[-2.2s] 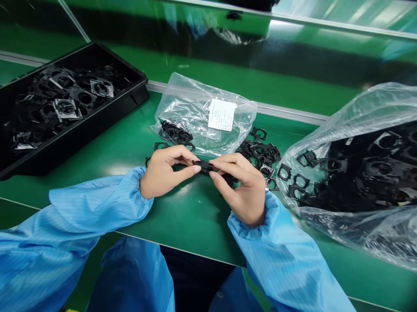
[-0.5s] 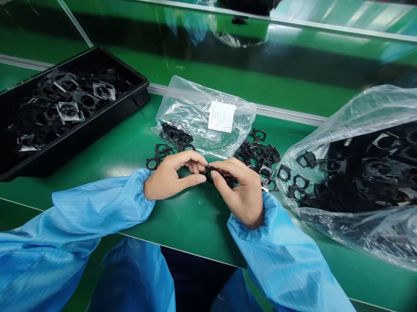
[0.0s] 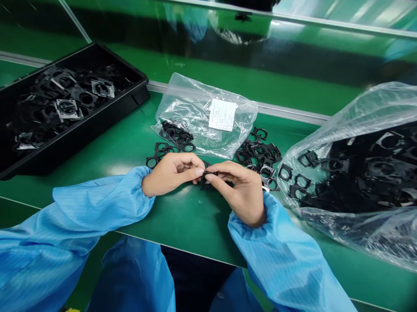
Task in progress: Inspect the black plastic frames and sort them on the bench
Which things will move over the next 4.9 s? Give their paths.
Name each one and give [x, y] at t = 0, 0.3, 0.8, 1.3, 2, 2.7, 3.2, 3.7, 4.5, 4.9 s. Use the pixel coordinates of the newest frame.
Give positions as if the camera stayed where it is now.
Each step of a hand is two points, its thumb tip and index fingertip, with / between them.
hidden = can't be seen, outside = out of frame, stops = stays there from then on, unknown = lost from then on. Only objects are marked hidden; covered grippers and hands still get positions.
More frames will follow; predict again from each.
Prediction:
right hand: [204, 172]/[204, 170] [202, 172]/[204, 172] [204, 172]/[204, 175] [204, 169]/[211, 169] [204, 169]/[206, 172] [207, 165]/[208, 180] [207, 168]/[210, 177] [208, 165]/[210, 180] [208, 167]/[209, 178] [210, 167]/[208, 171]

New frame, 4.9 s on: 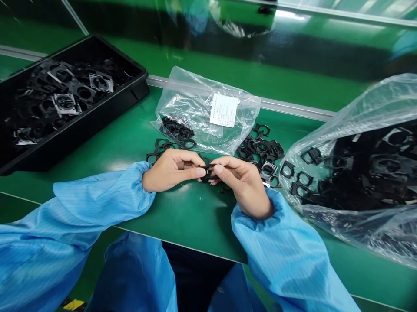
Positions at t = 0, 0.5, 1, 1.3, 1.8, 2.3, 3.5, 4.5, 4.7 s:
black plastic frame: [208, 172] [207, 169] [208, 166] stops
left hand: [213, 171]/[204, 173] [209, 166]/[199, 168] [208, 160]/[204, 161] [209, 164]/[204, 162] [207, 161]/[202, 159] [205, 169]/[209, 165] [208, 161]/[200, 162] [209, 165]/[201, 168] [210, 167]/[203, 167]

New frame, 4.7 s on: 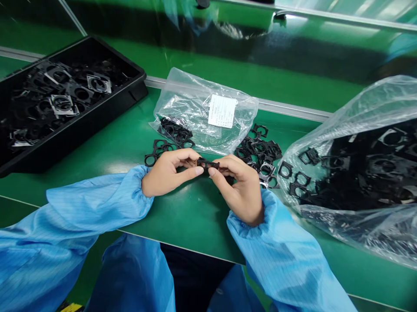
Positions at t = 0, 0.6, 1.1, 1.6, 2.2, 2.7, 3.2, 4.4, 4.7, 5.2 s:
black plastic frame: [207, 166] [208, 169] [206, 168] [207, 169] [207, 169] [208, 170] [207, 172] stops
right hand: [208, 167]/[207, 169] [206, 165]/[209, 171] [200, 170]/[209, 174] [198, 173]/[210, 179] [196, 174]/[210, 182] [193, 179]/[211, 185] stops

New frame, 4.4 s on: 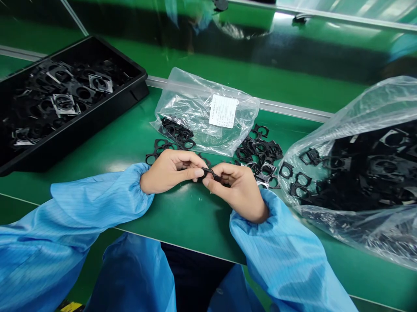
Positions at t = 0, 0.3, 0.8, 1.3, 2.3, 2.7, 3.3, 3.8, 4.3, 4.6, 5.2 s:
right hand: [193, 180]/[211, 186] [194, 178]/[211, 186] [193, 180]/[210, 185] [193, 180]/[211, 186] [197, 174]/[206, 173] [201, 171]/[206, 175] [198, 177]/[208, 179] [197, 171]/[208, 176] [199, 172]/[209, 172] stops

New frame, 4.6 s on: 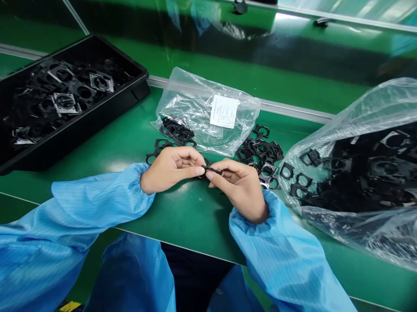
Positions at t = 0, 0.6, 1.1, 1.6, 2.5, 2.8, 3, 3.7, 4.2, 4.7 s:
right hand: [199, 174]/[208, 172] [201, 172]/[209, 170] [202, 173]/[206, 170] [203, 178]/[207, 167] [207, 174]/[211, 151] [207, 174]/[209, 150] [206, 175]/[207, 151] [208, 174]/[206, 152] [208, 174]/[207, 154] [209, 173]/[210, 155]

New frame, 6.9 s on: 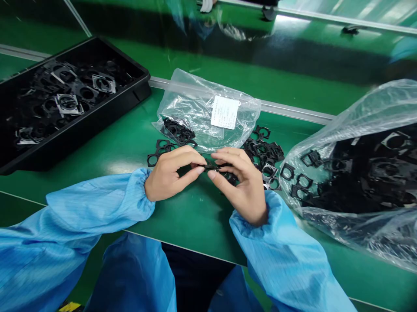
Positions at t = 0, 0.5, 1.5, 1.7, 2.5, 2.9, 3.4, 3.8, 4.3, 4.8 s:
black plastic frame: [210, 167] [211, 168] [211, 170] [210, 169] [210, 170] [205, 158] hidden hidden hidden hidden
left hand: [204, 167]/[208, 168] [204, 171]/[209, 170] [207, 176]/[208, 175] [203, 166]/[205, 168] [206, 168]/[206, 164] [199, 145]/[200, 143] [93, 44]/[88, 43] [200, 169]/[201, 170] [199, 173]/[209, 168] [224, 159]/[213, 152]
right hand: [207, 170]/[208, 158] [212, 168]/[206, 168] [214, 168]/[209, 168] [213, 170]/[212, 172] [206, 169]/[210, 166] [211, 164]/[214, 159] [234, 153]/[227, 154] [206, 176]/[204, 169] [214, 169]/[209, 163] [219, 160]/[224, 167]

